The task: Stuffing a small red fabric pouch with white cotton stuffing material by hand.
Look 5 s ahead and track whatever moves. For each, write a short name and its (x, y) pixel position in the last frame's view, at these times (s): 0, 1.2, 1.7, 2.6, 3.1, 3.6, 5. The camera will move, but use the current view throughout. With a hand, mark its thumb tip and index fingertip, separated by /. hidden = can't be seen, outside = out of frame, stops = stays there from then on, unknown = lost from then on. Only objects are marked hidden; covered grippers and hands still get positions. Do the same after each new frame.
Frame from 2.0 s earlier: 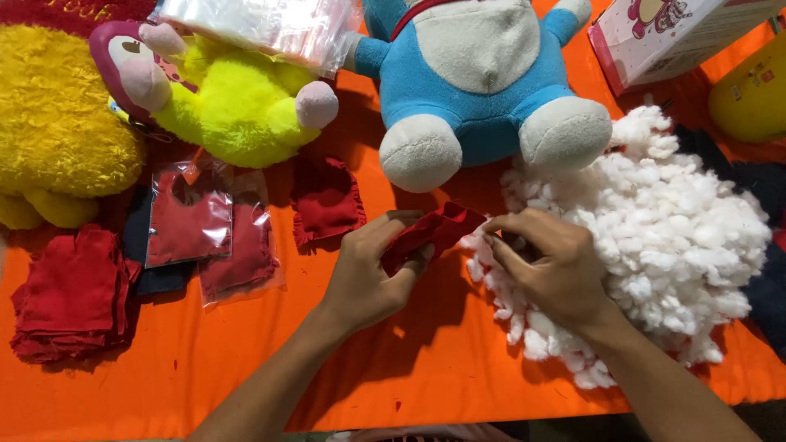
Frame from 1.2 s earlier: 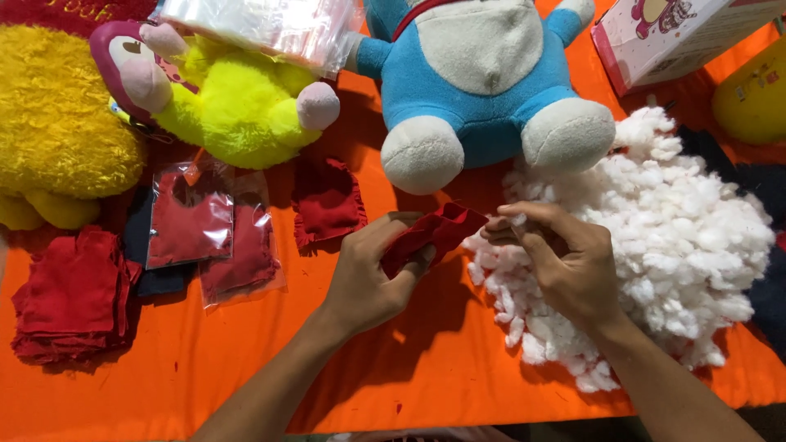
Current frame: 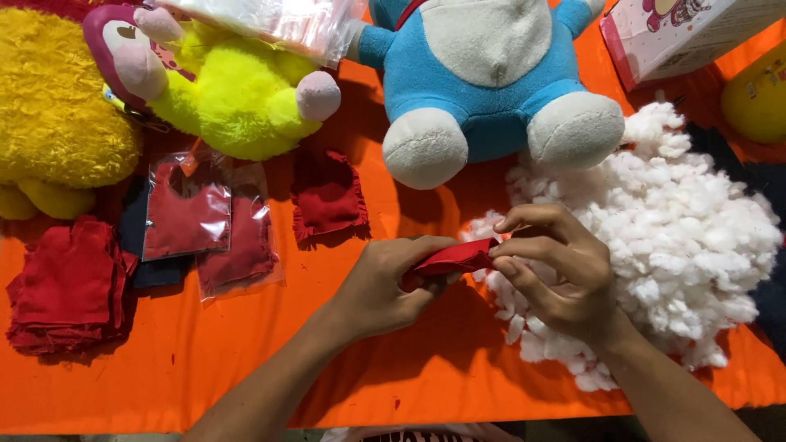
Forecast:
small red fabric pouch: (451, 260) (458, 264) (461, 270) (467, 271) (465, 269) (466, 272) (481, 290)
left hand: (448, 276)/(471, 248) (455, 278)/(473, 252) (461, 282)/(480, 259) (458, 279)/(474, 263) (459, 280)/(471, 259) (462, 285)/(478, 259) (461, 286)/(481, 277)
right hand: (501, 257)/(495, 252) (483, 271)/(483, 266) (477, 278)/(480, 279) (476, 284)/(489, 295) (473, 281)/(488, 280) (476, 284)/(494, 299) (470, 312)/(496, 329)

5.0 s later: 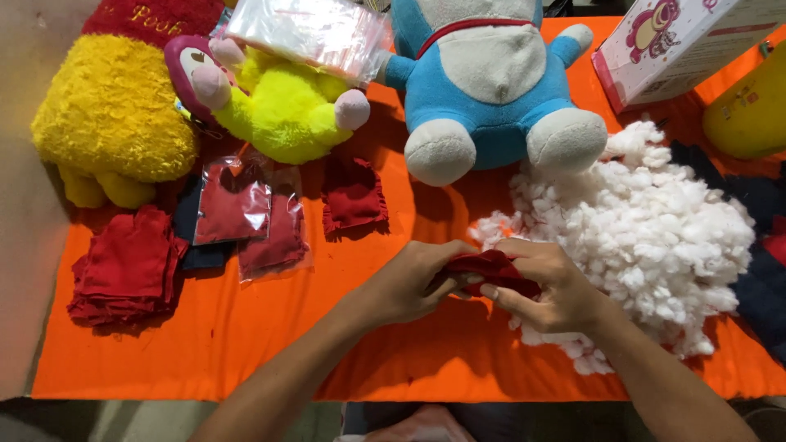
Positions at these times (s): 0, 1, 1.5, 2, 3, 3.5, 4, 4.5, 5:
small red fabric pouch: (486, 270) (449, 226) (458, 237) (469, 254) (467, 257) (479, 261) stops
left hand: (469, 270)/(487, 261) (438, 224)/(444, 232) (449, 236)/(451, 244) (464, 256)/(477, 243) (465, 263)/(481, 243) (462, 264)/(478, 253) (460, 263)/(480, 247) stops
right hand: (477, 285)/(499, 303) (496, 239)/(493, 233) (524, 215)/(506, 199) (495, 238)/(490, 233) (486, 264)/(486, 271) (485, 273)/(476, 276) (481, 274)/(480, 277) (482, 279)/(491, 285) (484, 276)/(485, 272)

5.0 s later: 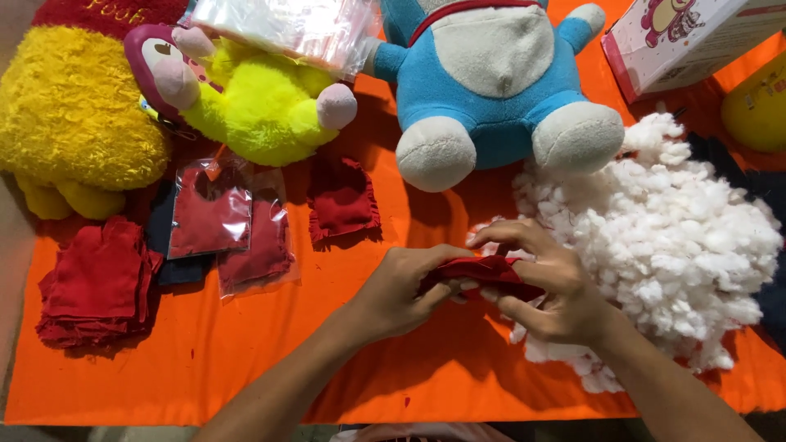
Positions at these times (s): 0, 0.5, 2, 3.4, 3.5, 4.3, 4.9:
small red fabric pouch: (480, 274) (477, 271) (472, 263) (476, 270) (477, 268) (470, 257) (473, 261)
right hand: (485, 292)/(486, 287) (487, 292)/(499, 283) (490, 257)/(487, 231) (501, 245)/(490, 235) (511, 236)/(496, 226) (515, 240)/(529, 217) (486, 269)/(495, 259)

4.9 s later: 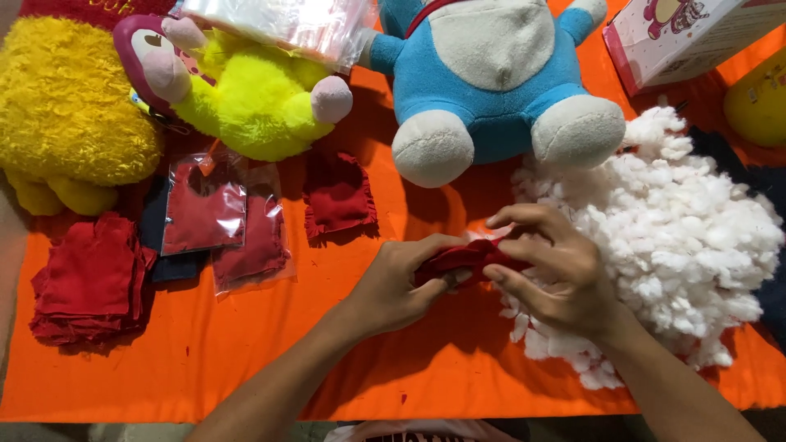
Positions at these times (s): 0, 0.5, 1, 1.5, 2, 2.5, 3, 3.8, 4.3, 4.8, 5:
left hand: (458, 271)/(475, 247) (463, 272)/(477, 252) (468, 280)/(476, 257) (466, 276)/(475, 255) (462, 280)/(476, 252) (462, 281)/(475, 255) (474, 280)/(483, 259) (447, 270)/(459, 263) (450, 266)/(456, 269) stops
right hand: (484, 266)/(493, 256) (479, 279)/(489, 275) (482, 279)/(493, 278) (484, 281)/(502, 279) (481, 283)/(503, 281) (480, 279)/(494, 279) (489, 276)/(493, 274) (490, 247)/(483, 238) (505, 234)/(491, 219) (509, 247)/(494, 227) (531, 225)/(521, 216)

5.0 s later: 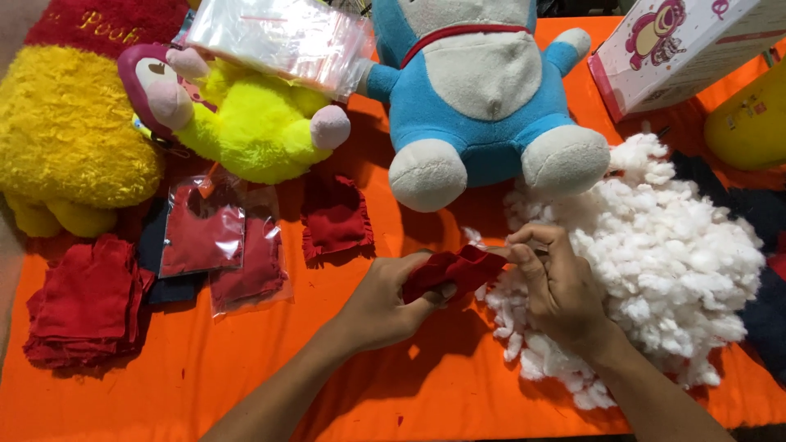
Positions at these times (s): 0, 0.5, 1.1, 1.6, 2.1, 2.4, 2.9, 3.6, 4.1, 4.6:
small red fabric pouch: (454, 273) (456, 273) (457, 276) (457, 274) (453, 272) (454, 269) (455, 288) (469, 293) (470, 297) (463, 289)
left hand: (444, 287)/(446, 292) (448, 293)/(456, 287) (448, 293)/(457, 288) (447, 292)/(453, 288) (445, 289)/(452, 283) (444, 290)/(456, 275) (457, 304)/(474, 280) (459, 306)/(480, 281) (460, 303)/(476, 287) (458, 304)/(473, 281)
right hand: (523, 244)/(513, 235) (507, 254)/(491, 244) (516, 250)/(519, 223) (523, 239)/(509, 234) (526, 244)/(513, 242) (523, 248)/(515, 241) (500, 285)/(482, 274) (474, 312)/(486, 301) (470, 316)/(494, 315) (473, 309)/(494, 303)

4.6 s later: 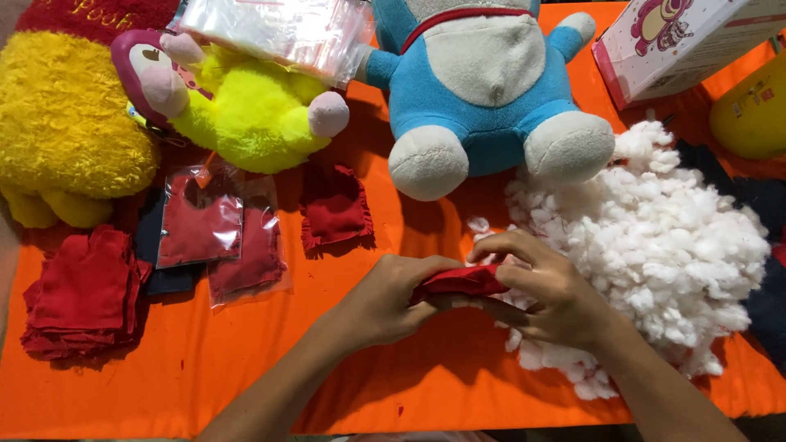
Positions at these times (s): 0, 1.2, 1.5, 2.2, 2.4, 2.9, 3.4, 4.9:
small red fabric pouch: (464, 281) (460, 283) (463, 278) (463, 282) (467, 287) (471, 292) (473, 296) (464, 282)
left hand: (458, 296)/(474, 273) (457, 293)/(474, 270) (457, 289)/(473, 271) (458, 290)/(474, 277) (458, 292)/(475, 285) (461, 305)/(475, 291) (459, 298)/(477, 296) (462, 298)/(476, 274)
right hand: (474, 301)/(495, 295) (474, 294)/(494, 303) (475, 300)/(489, 292) (476, 301)/(490, 302) (475, 309)/(499, 314) (475, 317)/(468, 314) (461, 317)/(482, 331) (473, 298)/(496, 299)

